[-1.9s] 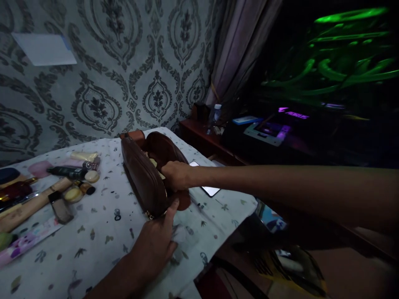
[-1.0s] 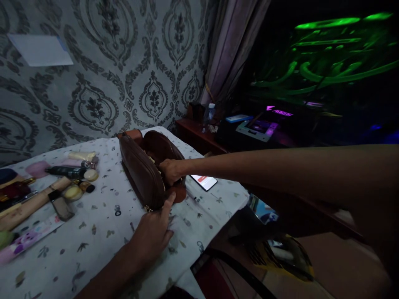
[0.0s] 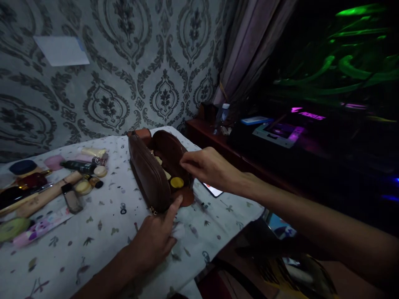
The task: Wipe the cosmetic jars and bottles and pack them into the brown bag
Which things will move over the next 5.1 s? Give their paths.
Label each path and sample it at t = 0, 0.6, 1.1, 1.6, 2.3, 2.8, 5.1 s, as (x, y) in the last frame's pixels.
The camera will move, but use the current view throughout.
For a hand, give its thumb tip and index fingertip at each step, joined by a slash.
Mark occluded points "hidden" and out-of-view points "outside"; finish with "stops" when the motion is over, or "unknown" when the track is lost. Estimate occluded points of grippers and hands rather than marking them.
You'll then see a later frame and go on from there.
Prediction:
green jar with dark lid: (14, 228) (14, 228) (14, 228) (14, 228) (14, 228) hidden (49, 229)
white wipe: hidden (178, 230) (178, 231) (170, 232) hidden hidden (3, 266)
left hand: (168, 237)/(180, 197) (168, 236)/(178, 197) (169, 236)/(180, 197) (162, 234)/(175, 196) (105, 250)/(121, 221) (10, 236)/(25, 211) (5, 219)/(24, 219)
right hand: (185, 165)/(182, 170) (172, 186)/(163, 175) (169, 190)/(161, 179) (182, 184)/(179, 186) (150, 230)/(139, 226) (86, 256)/(78, 264) (36, 244)/(44, 224)

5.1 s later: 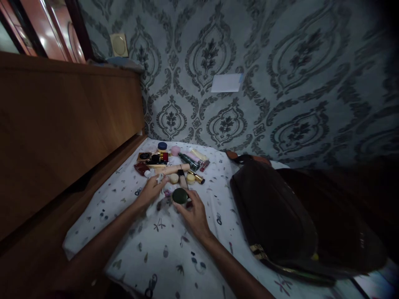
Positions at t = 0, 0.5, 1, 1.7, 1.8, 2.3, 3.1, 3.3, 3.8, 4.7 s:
small beige jar with black lid: hidden hidden (196, 200) (208, 234) (210, 222) (217, 218) (208, 230) (205, 223) (210, 217) (206, 220)
white wipe: (157, 199) (170, 198) (185, 197) (195, 238) (198, 244) (205, 242) (197, 225) (193, 225) (198, 224) (196, 229)
left hand: (167, 175)/(169, 180) (161, 160)/(156, 157) (198, 203)/(195, 193) (221, 210)/(225, 218) (212, 203)/(220, 210) (213, 217)/(211, 202) (214, 211)/(214, 206) (207, 200)/(213, 202) (209, 210)/(212, 201) (207, 207)/(207, 203)
right hand: (175, 201)/(178, 191) (179, 200)/(180, 187) (205, 202)/(196, 197) (213, 240)/(206, 223) (214, 235)/(211, 217) (216, 224)/(218, 215) (200, 234)/(201, 223) (197, 233)/(204, 216) (203, 227)/(205, 210) (204, 228)/(204, 213)

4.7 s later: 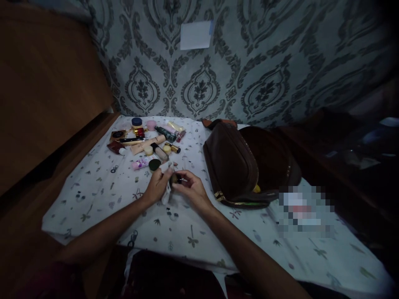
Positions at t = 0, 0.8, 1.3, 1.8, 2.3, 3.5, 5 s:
green jar with dark lid: (155, 165) (155, 165) (155, 165) (155, 165) (155, 165) (155, 165) (166, 174)
small beige jar with black lid: (175, 179) (174, 184) (178, 179) (187, 182) (312, 153) (254, 170) hidden
white wipe: (166, 188) (171, 188) (170, 181) (179, 195) (245, 195) (245, 191) (162, 184)
brown leather zip bag: (248, 165) (248, 165) (248, 165) (248, 165) (248, 165) (256, 167) (256, 169)
left hand: (173, 168)/(177, 166) (176, 173)/(172, 181) (176, 167)/(179, 173) (183, 175)/(185, 176) (229, 187)/(269, 177) (235, 186)/(262, 180) (172, 177)/(168, 168)
right hand: (172, 186)/(174, 175) (175, 180)/(174, 181) (174, 184)/(176, 174) (179, 187)/(183, 176) (312, 160)/(321, 142) (250, 175)/(252, 174) (268, 150)/(260, 150)

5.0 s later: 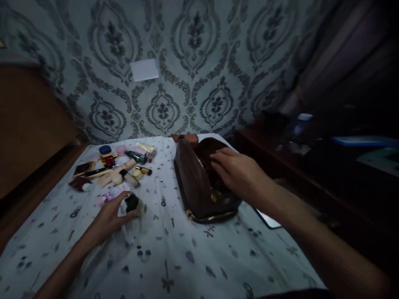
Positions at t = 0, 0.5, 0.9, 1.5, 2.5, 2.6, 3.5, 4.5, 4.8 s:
green jar with dark lid: (132, 203) (150, 217) (159, 221) (147, 222) (149, 216) (153, 217) hidden hidden hidden
white wipe: (126, 218) (139, 230) (150, 237) (144, 206) (138, 224) (150, 207) (207, 189) (206, 192) (204, 193)
brown leather zip bag: (206, 180) (206, 180) (206, 180) (206, 180) (206, 180) (206, 180) (216, 175) (219, 172) (219, 173)
left hand: (136, 206)/(135, 196) (152, 226)/(152, 199) (158, 232)/(168, 209) (149, 227)/(146, 196) (157, 212)/(154, 214) (157, 210)/(155, 210) (204, 193)/(210, 178) (199, 195)/(212, 176) (198, 195)/(210, 176)
right hand: (212, 162)/(208, 163) (157, 220)/(146, 214) (144, 234)/(145, 209) (144, 225)/(149, 217) (147, 231)/(153, 215) (156, 235)/(154, 211) (219, 180)/(212, 181) (203, 197)/(205, 200) (204, 198)/(205, 199)

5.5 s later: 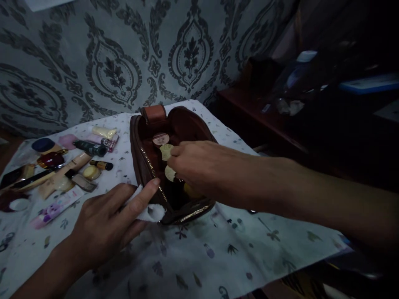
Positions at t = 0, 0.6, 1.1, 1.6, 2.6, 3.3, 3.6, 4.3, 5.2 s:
green jar with dark lid: hidden hidden hidden hidden hidden (86, 225) (104, 221) (104, 221) (91, 291)
white wipe: (150, 211) (152, 212) (155, 212) (152, 211) (135, 214) (54, 217) hidden hidden hidden
left hand: (140, 210)/(156, 182) (140, 210)/(156, 179) (144, 208)/(160, 184) (147, 211)/(158, 182) (127, 213)/(137, 183) (58, 220)/(70, 211) (106, 219)/(106, 199) (105, 217)/(105, 199) (89, 281)/(93, 243)
right hand: (186, 177)/(182, 190) (206, 202)/(202, 202) (186, 204)/(193, 200) (194, 196)/(193, 200) (187, 171)/(187, 184) unknown

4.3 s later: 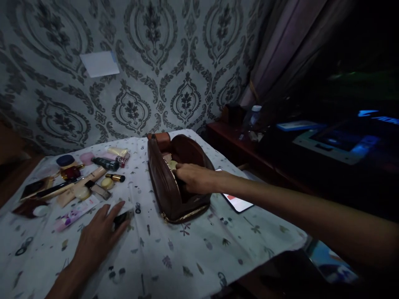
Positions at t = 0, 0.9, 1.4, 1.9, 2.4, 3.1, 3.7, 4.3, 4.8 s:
green jar with dark lid: (122, 220) (133, 248) (119, 264) (108, 236) (113, 226) (128, 234) (199, 198) (180, 182) hidden
white wipe: hidden hidden (124, 247) (114, 255) (103, 262) (124, 222) (168, 184) (165, 186) (164, 186)
left hand: (123, 217)/(122, 203) (129, 245)/(132, 217) (115, 243)/(127, 213) (111, 239)/(111, 208) (102, 243)/(113, 208) (124, 243)/(127, 212) (162, 196)/(169, 176) stops
right hand: (184, 185)/(175, 181) (125, 260)/(122, 223) (111, 280)/(116, 257) (113, 248)/(109, 223) (119, 235)/(117, 213) (127, 253)/(128, 224) (189, 214)/(193, 183) (180, 194)/(175, 180) (178, 197)/(166, 188)

